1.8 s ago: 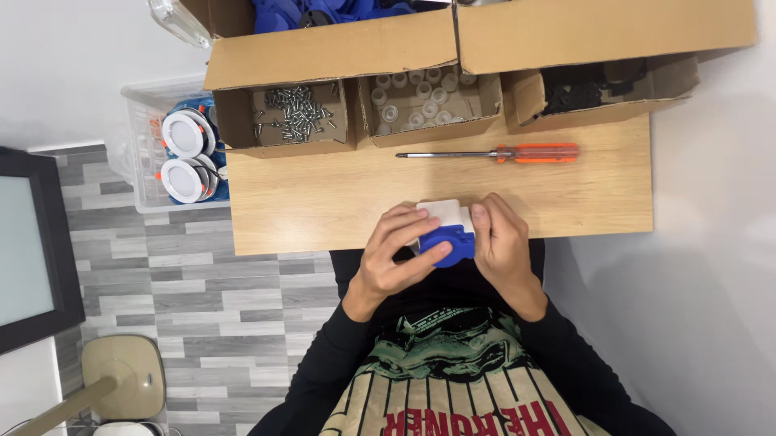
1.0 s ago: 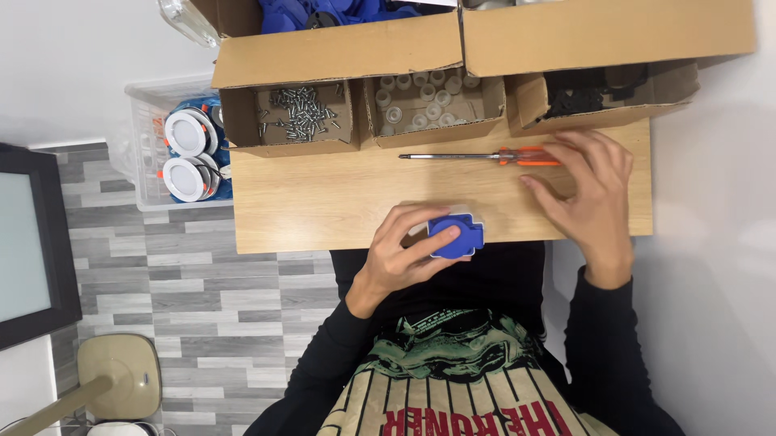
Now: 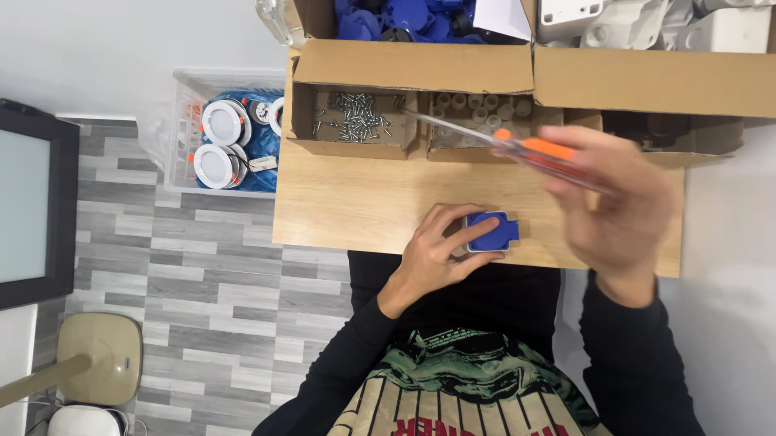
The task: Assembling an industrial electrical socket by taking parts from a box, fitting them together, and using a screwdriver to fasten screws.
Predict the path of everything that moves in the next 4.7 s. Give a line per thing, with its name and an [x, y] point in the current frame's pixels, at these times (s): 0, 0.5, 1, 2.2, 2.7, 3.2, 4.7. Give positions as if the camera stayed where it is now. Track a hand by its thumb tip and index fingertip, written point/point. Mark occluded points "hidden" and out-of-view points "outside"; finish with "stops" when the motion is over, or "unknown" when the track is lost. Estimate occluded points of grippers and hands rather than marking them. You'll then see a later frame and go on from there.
orange-handled screwdriver: [509, 145] [421, 110] [440, 119] [578, 224] [584, 228] [607, 233] [579, 187]
small metal screw: hidden hidden [372, 101] [427, 218] [435, 222] [451, 236] [526, 216]
left hand: [501, 256]/[494, 221] [500, 253]/[493, 219] [499, 255]/[494, 217] [426, 224]/[420, 213] [431, 226]/[428, 220] [450, 241]/[445, 235] [506, 253]/[490, 212]
right hand: [547, 177]/[569, 154] [427, 130]/[434, 113] [461, 148]/[470, 127] [668, 238]/[686, 212] [673, 243]/[694, 215] [696, 245]/[716, 217] [598, 197]/[618, 111]

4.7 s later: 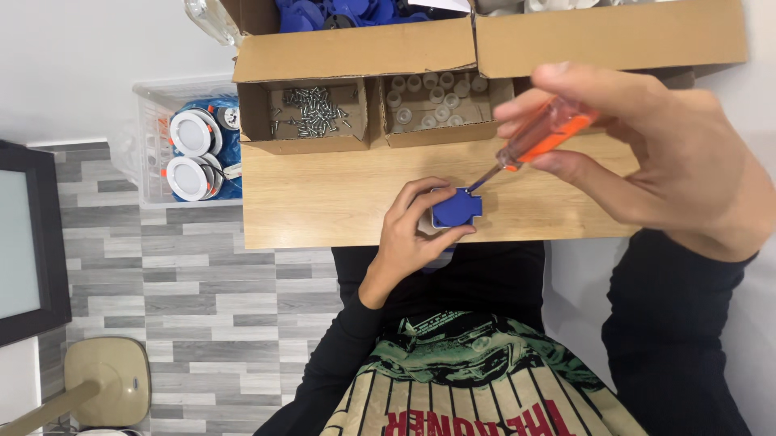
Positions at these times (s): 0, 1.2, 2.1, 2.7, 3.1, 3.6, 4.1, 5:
orange-handled screwdriver: [514, 155] [514, 160] [513, 168] [505, 174] [504, 179] [498, 177] [504, 176] [505, 170]
right hand: [540, 163]/[539, 70] [480, 157]/[529, 87] [467, 187]/[520, 114] [504, 189]/[521, 134] [464, 212]/[507, 136] [507, 202]/[499, 135] [448, 206]/[500, 136] [472, 176]/[494, 127]

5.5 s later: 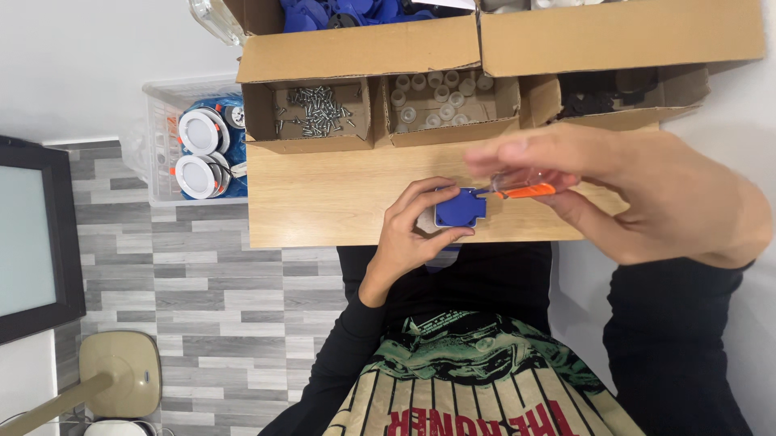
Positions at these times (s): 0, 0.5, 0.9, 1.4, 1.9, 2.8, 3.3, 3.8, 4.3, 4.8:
orange-handled screwdriver: [509, 187] [505, 180] [508, 194] [500, 180] [512, 180] [359, 108] [403, 109] [536, 169] [541, 198] [547, 201]
small metal screw: hidden hidden hidden hidden hidden hidden [312, 106] [379, 168] [397, 202] [401, 209]
left hand: [473, 233]/[459, 191] [473, 234]/[459, 190] [473, 233]/[458, 190] [475, 235]/[455, 192] [476, 233]/[454, 191] [473, 231]/[454, 192] [473, 232]/[454, 192] [377, 199]/[370, 166] [398, 207]/[395, 197] [401, 215]/[398, 207]
right hand: [552, 189]/[486, 154] [487, 189]/[500, 150] [559, 185]/[500, 181] [506, 179]/[516, 140] [501, 178]/[524, 157] [363, 121]/[369, 93] [420, 119]/[461, 94] [610, 168]/[655, 158] [611, 193]/[651, 180] [617, 196]/[659, 179]

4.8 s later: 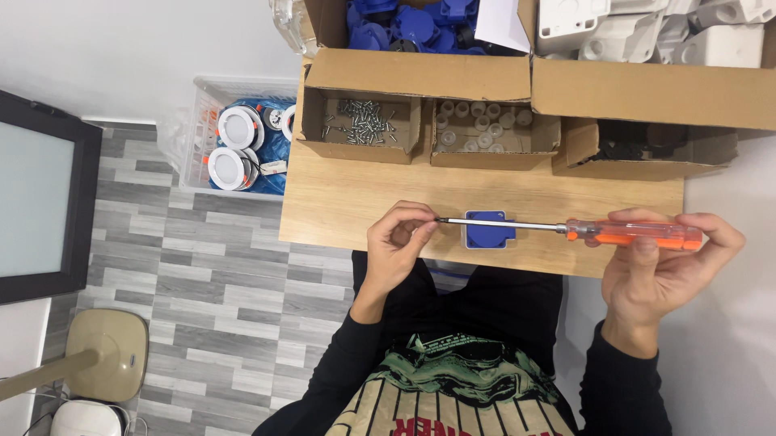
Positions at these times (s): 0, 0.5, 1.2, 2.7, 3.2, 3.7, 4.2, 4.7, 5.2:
orange-handled screwdriver: [577, 230] [588, 227] [639, 238] [582, 229] [576, 236] [577, 237] [568, 246] [561, 244] [554, 242]
small metal screw: [436, 219] [444, 230] [479, 254] [508, 239] stops
left hand: [434, 226]/[433, 218] [444, 237]/[440, 232] [489, 274]/[484, 236] [495, 261]/[498, 212] stops
right hand: [647, 233]/[688, 222] [661, 225]/[702, 210] [747, 232]/[716, 206] [549, 235]/[643, 183] [613, 270]/[624, 197] [550, 271]/[634, 195] [590, 289]/[609, 213] [518, 271]/[578, 213] [566, 273]/[572, 225]

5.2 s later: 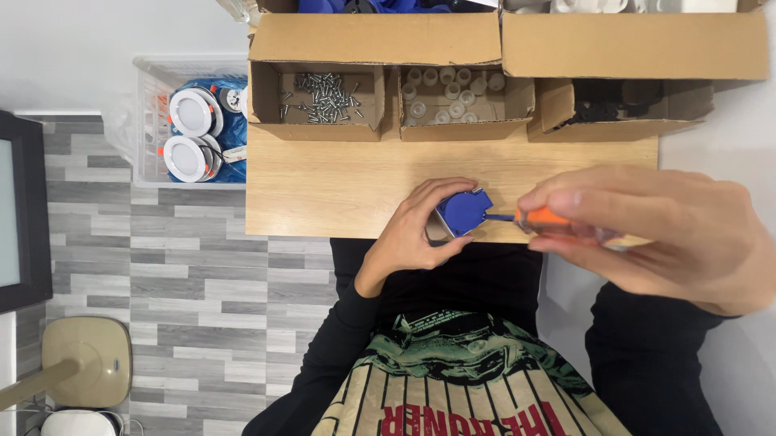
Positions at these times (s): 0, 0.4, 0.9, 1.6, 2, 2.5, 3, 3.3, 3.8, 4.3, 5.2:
right hand: [545, 251]/[551, 201] [491, 232]/[562, 157] [559, 259]/[552, 211] [552, 270]/[548, 171] [546, 238]/[560, 175] [486, 242]/[570, 165] [565, 251]/[536, 206] [515, 222]/[564, 182] [558, 242]/[553, 208] [544, 248]/[562, 202] [593, 237]/[583, 221]

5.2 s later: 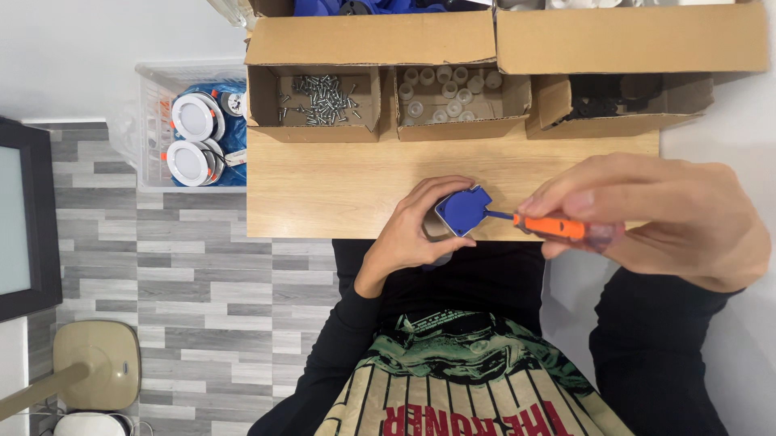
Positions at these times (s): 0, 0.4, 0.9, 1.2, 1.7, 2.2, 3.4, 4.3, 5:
orange-handled screwdriver: [533, 223] [535, 205] [587, 145] [429, 107] [373, 88] [433, 143] [551, 258] [603, 217] [667, 222]
small metal screw: hidden hidden hidden hidden hidden [308, 127] [409, 249] [460, 237] [495, 219]
left hand: [478, 248]/[471, 185] [480, 246]/[470, 181] [479, 239]/[467, 178] [478, 240]/[467, 181] [475, 242]/[464, 181] [446, 217]/[425, 161] [415, 253]/[406, 249] [453, 240]/[456, 248] [445, 243]/[478, 197]
right hand: [591, 233]/[580, 218] [536, 235]/[575, 170] [664, 167]/[658, 111] [474, 119]/[525, 93] [393, 95]/[390, 71] [469, 163]/[521, 140] [603, 266]/[646, 255] [670, 217]/[735, 182] [759, 234]/outside

